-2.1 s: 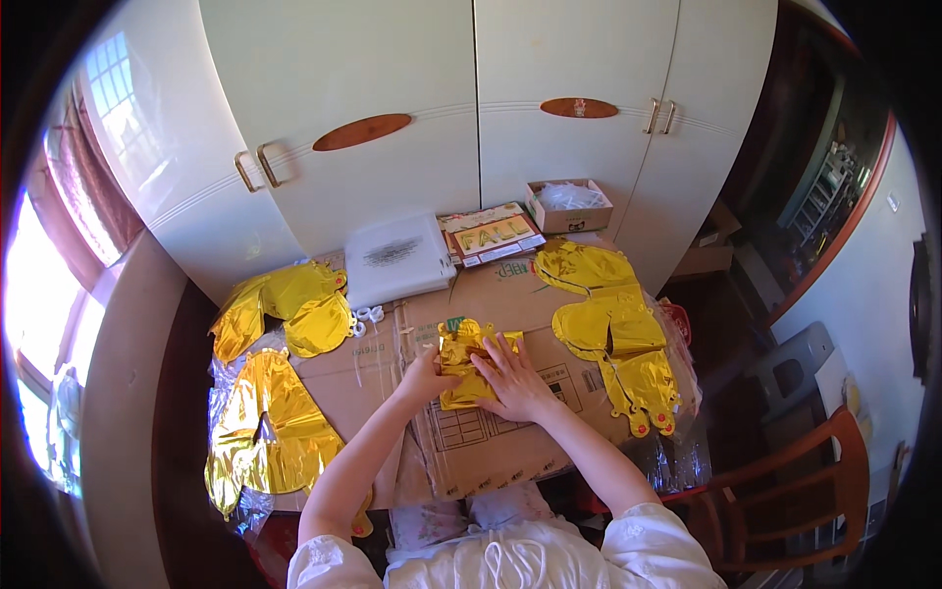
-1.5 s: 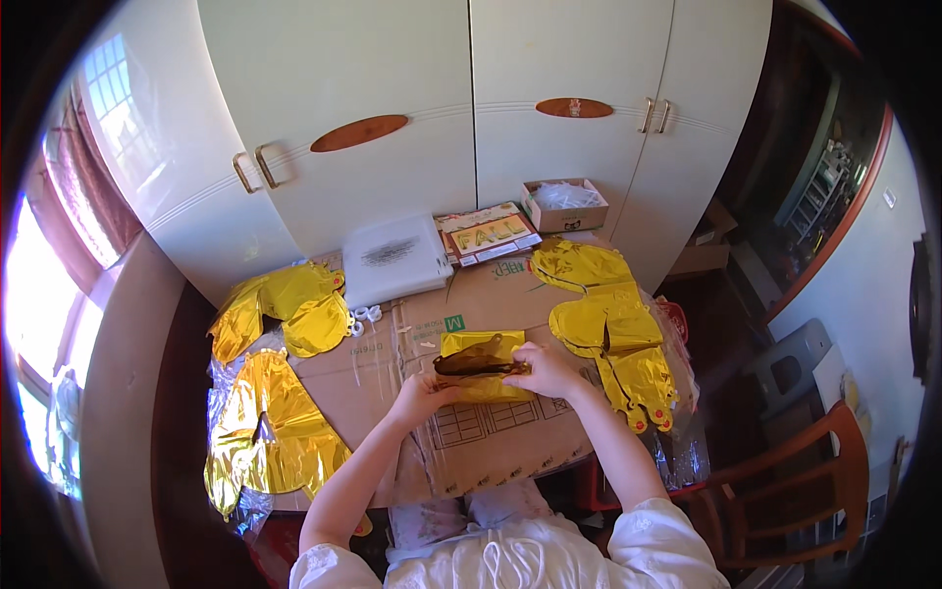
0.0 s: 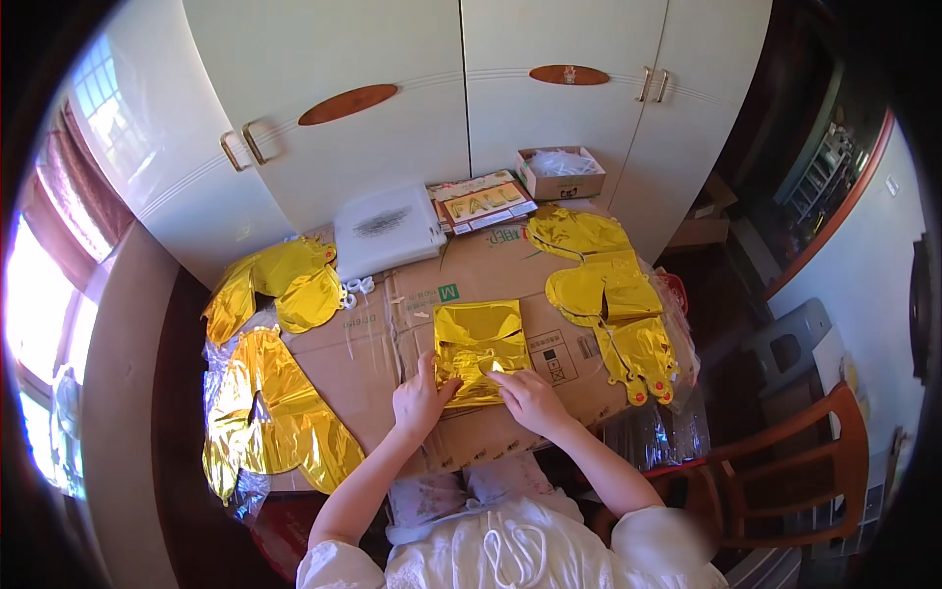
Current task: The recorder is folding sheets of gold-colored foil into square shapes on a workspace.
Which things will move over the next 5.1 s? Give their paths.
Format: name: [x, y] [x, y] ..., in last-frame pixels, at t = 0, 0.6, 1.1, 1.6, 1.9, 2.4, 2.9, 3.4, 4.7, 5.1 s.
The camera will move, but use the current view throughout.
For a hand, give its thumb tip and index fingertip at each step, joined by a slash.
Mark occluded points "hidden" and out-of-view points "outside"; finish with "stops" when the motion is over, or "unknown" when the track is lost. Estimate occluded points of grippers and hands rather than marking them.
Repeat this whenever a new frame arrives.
left hand: [456, 379]/[430, 358] [460, 423]/[461, 386] [449, 410]/[460, 388] [443, 407]/[461, 386] [443, 406]/[460, 386] [447, 384]/[450, 370] [443, 357]/[440, 355] [442, 331]/[439, 341] [445, 332]/[439, 340] [441, 392]/[443, 377]
right hand: [501, 393]/[492, 371] [502, 395]/[490, 383] [502, 395]/[491, 383] [503, 405]/[491, 383] [498, 398]/[487, 383] [502, 380]/[495, 364] [508, 358]/[504, 331] [510, 333]/[509, 321] [500, 341]/[504, 319] [506, 390]/[495, 351]

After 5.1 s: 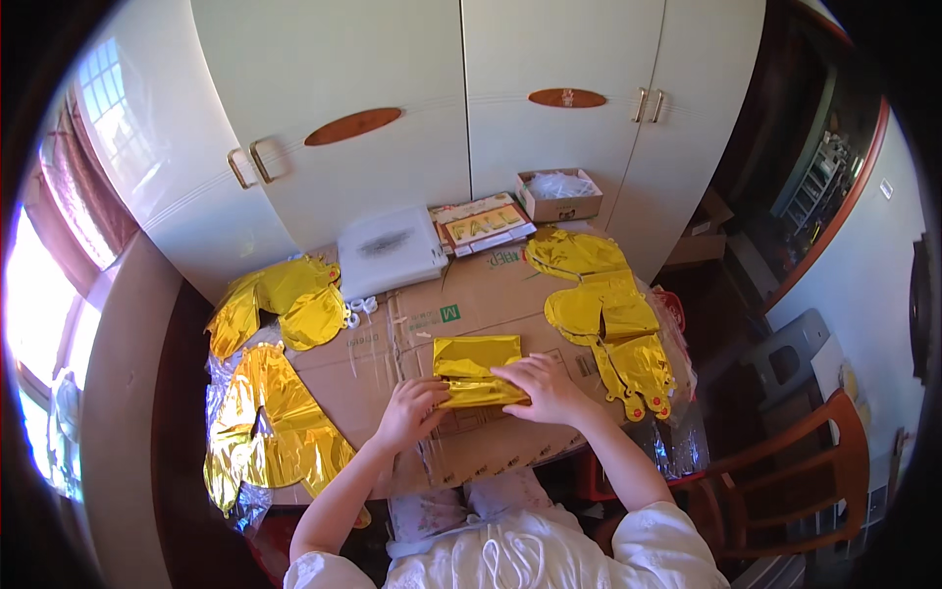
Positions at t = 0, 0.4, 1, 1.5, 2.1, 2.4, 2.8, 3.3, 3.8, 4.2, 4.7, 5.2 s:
gold foil balloon: [478, 370] [480, 396] [480, 393] [485, 411] [474, 408] [476, 413] [473, 415] stops
left hand: [444, 409]/[446, 394] [444, 451]/[439, 412] [447, 441]/[451, 428] [447, 453]/[456, 441] [422, 397]/[434, 367] [469, 381]/[446, 341] [477, 383]/[452, 345] [475, 366]/[463, 337] [494, 379]/[476, 332] [489, 374]/[479, 332] [496, 382]/[506, 350] [507, 390]/[518, 360]
right hand: [508, 407]/[497, 369] [512, 453]/[510, 402] [512, 443]/[503, 417] [496, 363]/[483, 342] [471, 363]/[456, 337] [471, 362]/[458, 333] [490, 371]/[488, 338] [491, 374]/[492, 341] [507, 376]/[510, 336] [512, 365]/[511, 338] [530, 410]/[527, 401] [537, 391]/[533, 383]

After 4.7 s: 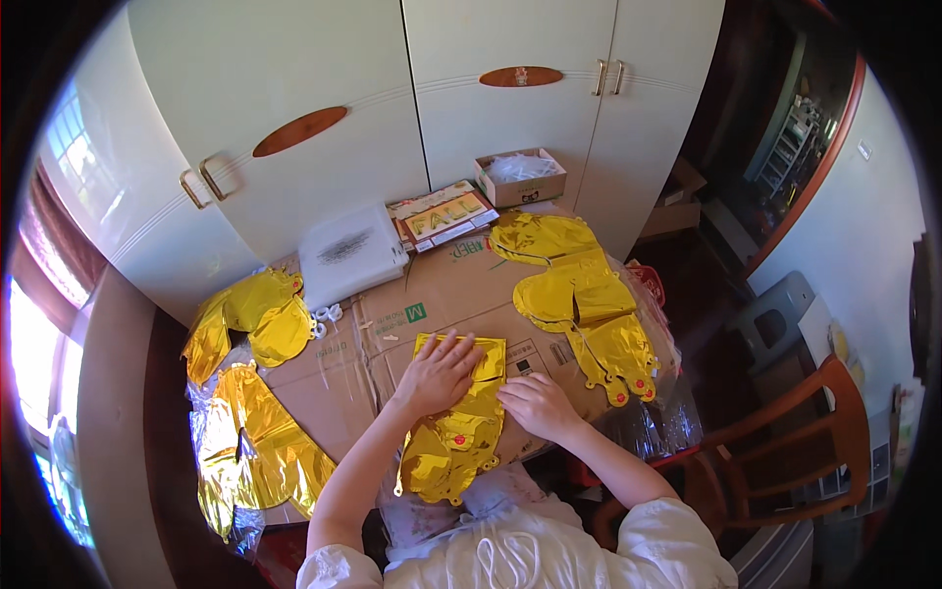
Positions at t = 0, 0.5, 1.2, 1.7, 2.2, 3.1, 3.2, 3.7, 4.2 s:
gold foil balloon: [455, 420] [454, 420] [454, 420] [455, 420] [455, 417] [457, 410] [455, 395] [462, 372] [462, 379]
left hand: [470, 379]/[476, 344] [481, 386]/[490, 354] [485, 392]/[484, 349] [486, 395]/[475, 344] [438, 372]/[437, 343] [422, 432]/[437, 416] [423, 427]/[430, 408] [434, 388]/[430, 393] [429, 396]/[426, 399]
right hand: [507, 405]/[503, 396] [513, 384]/[508, 376] [510, 365]/[498, 360] [503, 381]/[490, 363] [495, 375]/[490, 364] [468, 386]/[450, 363] [467, 386]/[449, 364] [501, 365]/[500, 345] [497, 410]/[511, 367]

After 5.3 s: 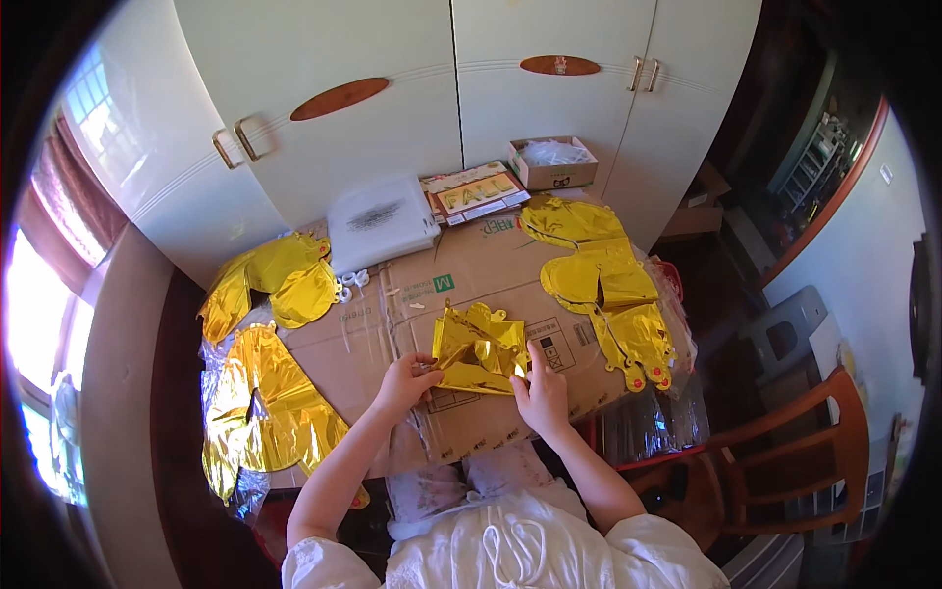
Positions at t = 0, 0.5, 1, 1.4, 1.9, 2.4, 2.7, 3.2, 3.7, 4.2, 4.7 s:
left hand: [437, 374]/[432, 364] [436, 378]/[426, 368] [500, 429]/[475, 381] [503, 432]/[472, 383] [430, 383]/[423, 381] [435, 378]/[434, 385] [433, 378]/[433, 387] [435, 371]/[432, 378] [500, 432]/[483, 382] [501, 435]/[487, 380] [502, 437]/[492, 382]
right hand: [514, 379]/[532, 342] [513, 376]/[523, 344] [513, 375]/[519, 347] [513, 374]/[520, 348] [514, 374]/[521, 349] [513, 375]/[521, 350] [513, 375]/[519, 351] [512, 376]/[515, 352] [512, 376]/[516, 352] [512, 377]/[516, 353] [541, 373]/[551, 349]

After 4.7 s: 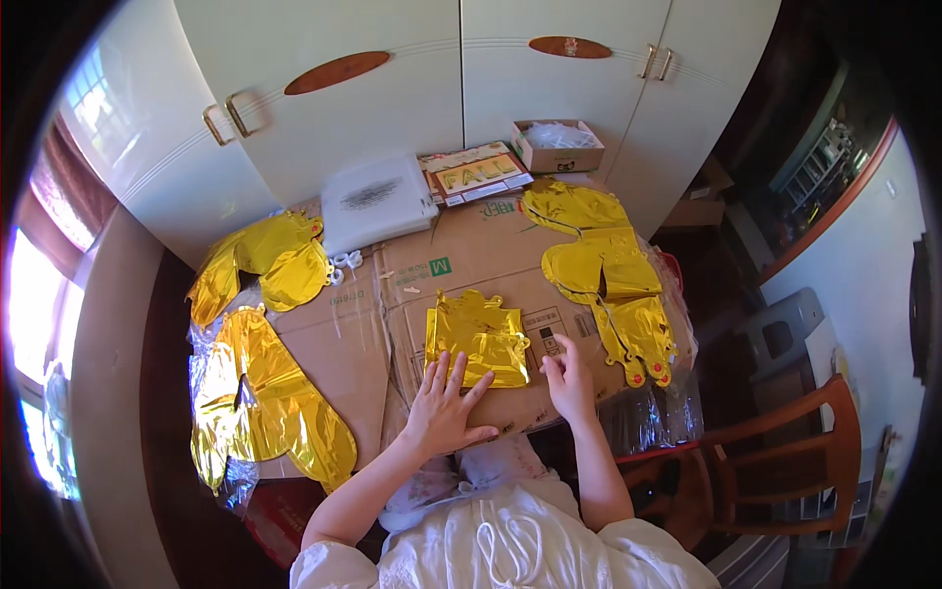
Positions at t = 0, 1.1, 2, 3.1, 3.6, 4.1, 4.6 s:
right hand: [539, 363]/[551, 339] [516, 389]/[526, 362] [516, 385]/[532, 366] [518, 372]/[533, 354] [510, 368]/[522, 353] [490, 388]/[493, 353] [489, 380]/[495, 341]

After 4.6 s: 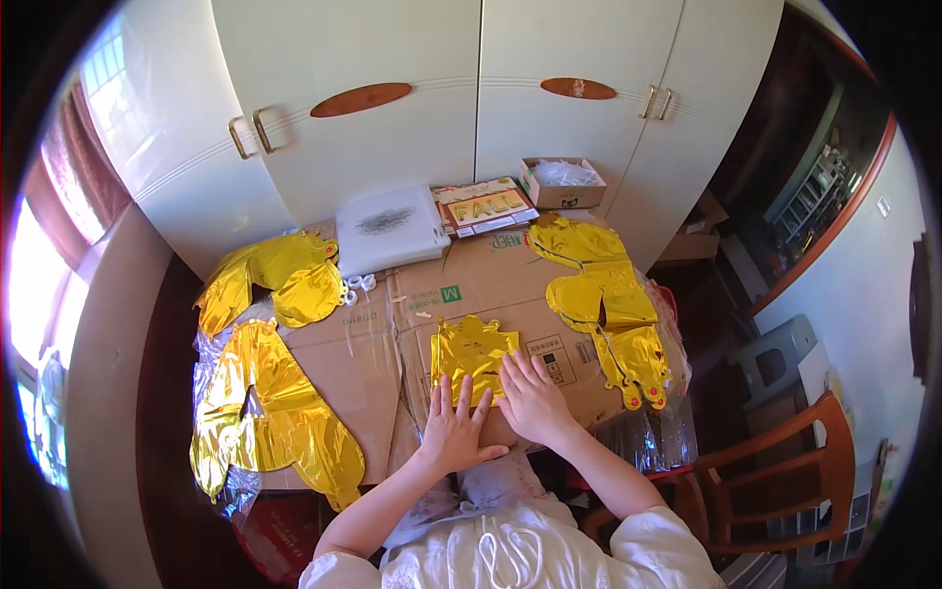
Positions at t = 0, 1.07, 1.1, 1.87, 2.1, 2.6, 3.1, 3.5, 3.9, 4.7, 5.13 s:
left hand: [507, 449]/[488, 391] [452, 354]/[442, 360] [453, 354]/[443, 361] [453, 365]/[451, 358] [453, 367]/[444, 356] [452, 357]/[443, 346] [448, 358]/[449, 345] [448, 370]/[433, 330] [442, 364]/[426, 330] [436, 366]/[448, 353] [447, 379]/[446, 354]
right hand: [495, 401]/[501, 365] [475, 374]/[476, 347] [475, 374]/[476, 346] [475, 372]/[494, 335] [477, 371]/[494, 341] [476, 371]/[495, 337] [489, 364]/[514, 317] [491, 362]/[504, 332] [494, 365]/[504, 351] [494, 369]/[486, 365] [494, 370]/[487, 368]

